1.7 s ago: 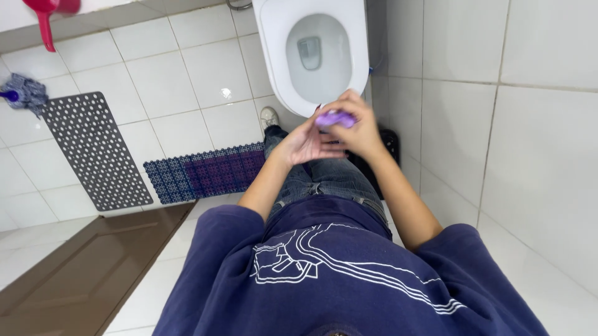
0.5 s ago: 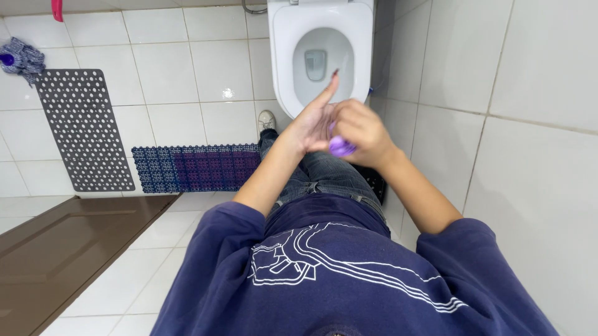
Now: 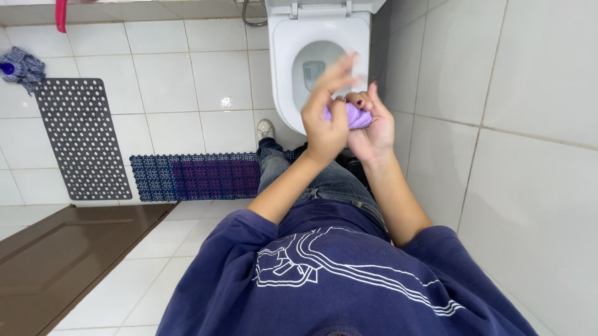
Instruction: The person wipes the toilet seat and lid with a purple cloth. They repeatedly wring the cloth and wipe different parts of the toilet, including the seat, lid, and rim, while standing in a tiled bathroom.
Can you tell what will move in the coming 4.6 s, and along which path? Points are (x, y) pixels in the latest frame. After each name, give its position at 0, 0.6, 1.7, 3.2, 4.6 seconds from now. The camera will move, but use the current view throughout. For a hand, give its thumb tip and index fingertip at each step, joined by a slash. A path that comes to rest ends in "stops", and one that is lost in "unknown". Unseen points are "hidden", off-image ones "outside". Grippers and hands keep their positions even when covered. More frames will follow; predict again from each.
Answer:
purple cloth: (353, 116) (356, 120) (346, 95) (338, 101) (331, 96)
left hand: (338, 98)/(353, 77) (386, 155)/(379, 157) (361, 127)/(357, 128) (345, 70)/(347, 74) (312, 85)/(318, 83)
right hand: (383, 86)/(372, 101) (324, 90)/(359, 105) (325, 71)/(334, 94) (316, 105)/(322, 102) (348, 92)/(346, 82)

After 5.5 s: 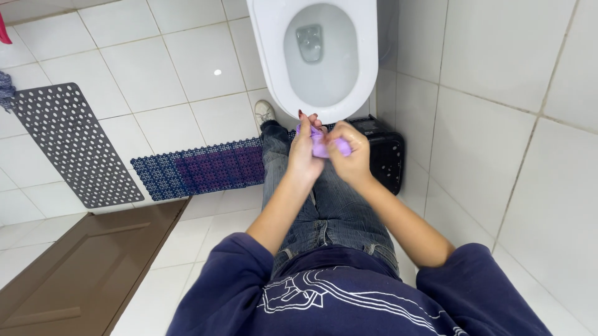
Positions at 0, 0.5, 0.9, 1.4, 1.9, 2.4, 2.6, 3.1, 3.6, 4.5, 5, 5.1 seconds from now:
purple cloth: (325, 145) (333, 144) (332, 156) (334, 135) (336, 114) (340, 126) (343, 130) (326, 133) (324, 110) (340, 85) (349, 48) (346, 27)
left hand: (309, 118)/(321, 118) (374, 197)/(348, 177) (361, 178)/(341, 166) (345, 137)/(344, 129) (330, 122)/(329, 107) (329, 137)/(319, 117) (315, 141)/(322, 125) (301, 133)/(297, 125) (298, 133)/(291, 111) (271, 105)/(255, 89) (251, 98)/(236, 86) (248, 97)/(233, 85)
right hand: (322, 147)/(326, 143) (326, 116)/(328, 137) (288, 138)/(317, 151) (300, 100)/(316, 120) (353, 110)/(344, 113) (374, 113)/(373, 108) (376, 120)/(376, 121) (348, 129)/(356, 136) (318, 112)/(352, 110) (327, 91)/(352, 85) (343, 52)/(369, 39) (347, 26)/(371, 11)

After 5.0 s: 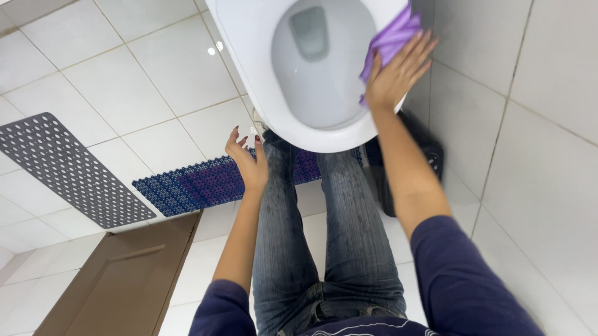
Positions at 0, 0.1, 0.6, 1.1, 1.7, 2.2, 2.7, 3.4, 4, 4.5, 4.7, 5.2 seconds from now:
purple cloth: (390, 45) (384, 13) outside (288, 84) (268, 20) (315, 95) (381, 72) (373, 75) (317, 15) outside outside outside
left hand: (259, 139)/(236, 128) (254, 140)/(232, 128) (241, 143)/(220, 134) (246, 142)/(226, 132) (235, 148)/(221, 140) (246, 147)/(238, 137) (255, 144)/(248, 133) (252, 147)/(245, 135) (233, 120)/(224, 105) (214, 136)/(206, 121) (206, 134)/(198, 120) (140, 36)/outside
right hand: (380, 49)/(423, 32) (385, 10)/outside outside (279, 109)/(269, 85) (243, 3)/outside (317, 121)/(302, 103) (368, 80)/(385, 53) (381, 58)/(425, 49) outside outside outside outside

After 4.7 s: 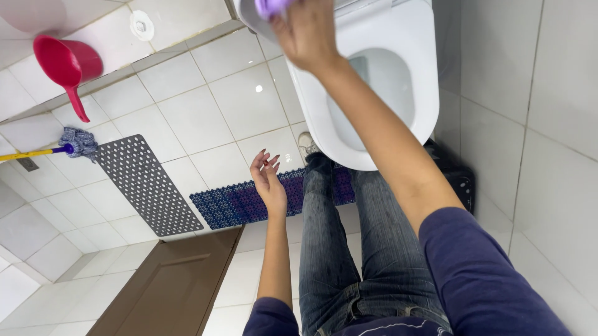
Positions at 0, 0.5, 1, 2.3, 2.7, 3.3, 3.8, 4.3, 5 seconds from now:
purple cloth: (273, 7) (314, 11) (285, 5) (326, 12) outside outside outside outside (400, 3)
left hand: (268, 165)/(263, 154) (245, 100)/(233, 78) (250, 14)/outside outside outside outside outside (235, 14)/outside (236, 19)/outside
right hand: (269, 13)/(273, 2) (292, 41)/(302, 12) (245, 45)/(266, 4) outside outside unknown

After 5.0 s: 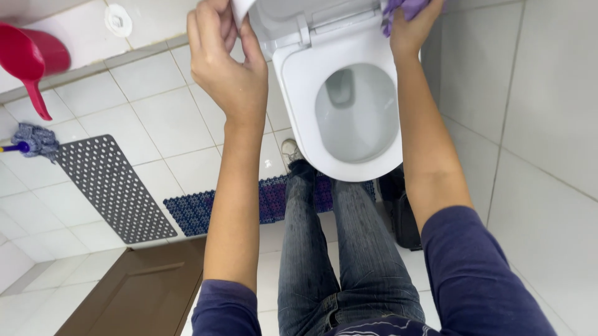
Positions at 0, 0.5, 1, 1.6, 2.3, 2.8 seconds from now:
purple cloth: (402, 11) (356, 41) (406, 60) (327, 146) (442, 207) (441, 220)
white toilet seat: (352, 107) (352, 107) (352, 107) (352, 107) (381, 103) (386, 106)
left hand: (241, 21)/outside (253, 20)/outside (261, 23)/(245, 1) (280, 30)/(271, 16) (370, 168)/(372, 146) (388, 179)/(397, 163)
right hand: (405, 6)/outside (325, 43)/(323, 29) (373, 54)/(366, 30) (312, 167)/(304, 154) (461, 206)/(457, 196) (464, 223)/(457, 214)

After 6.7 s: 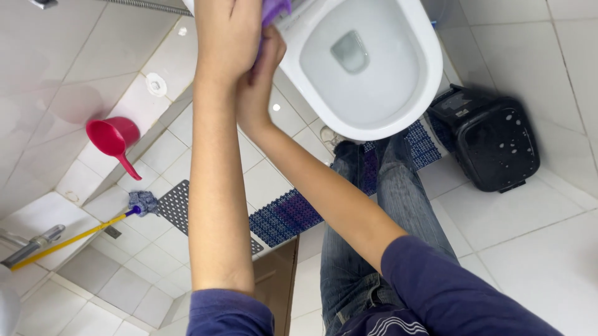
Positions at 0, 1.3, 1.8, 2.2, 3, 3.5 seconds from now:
purple cloth: (272, 13) (271, 56) outside outside outside (323, 2)
left hand: outside/(254, 2) outside outside outside (203, 1)/outside outside
right hand: (235, 54)/(261, 23) (270, 51)/(271, 41) outside outside outside outside

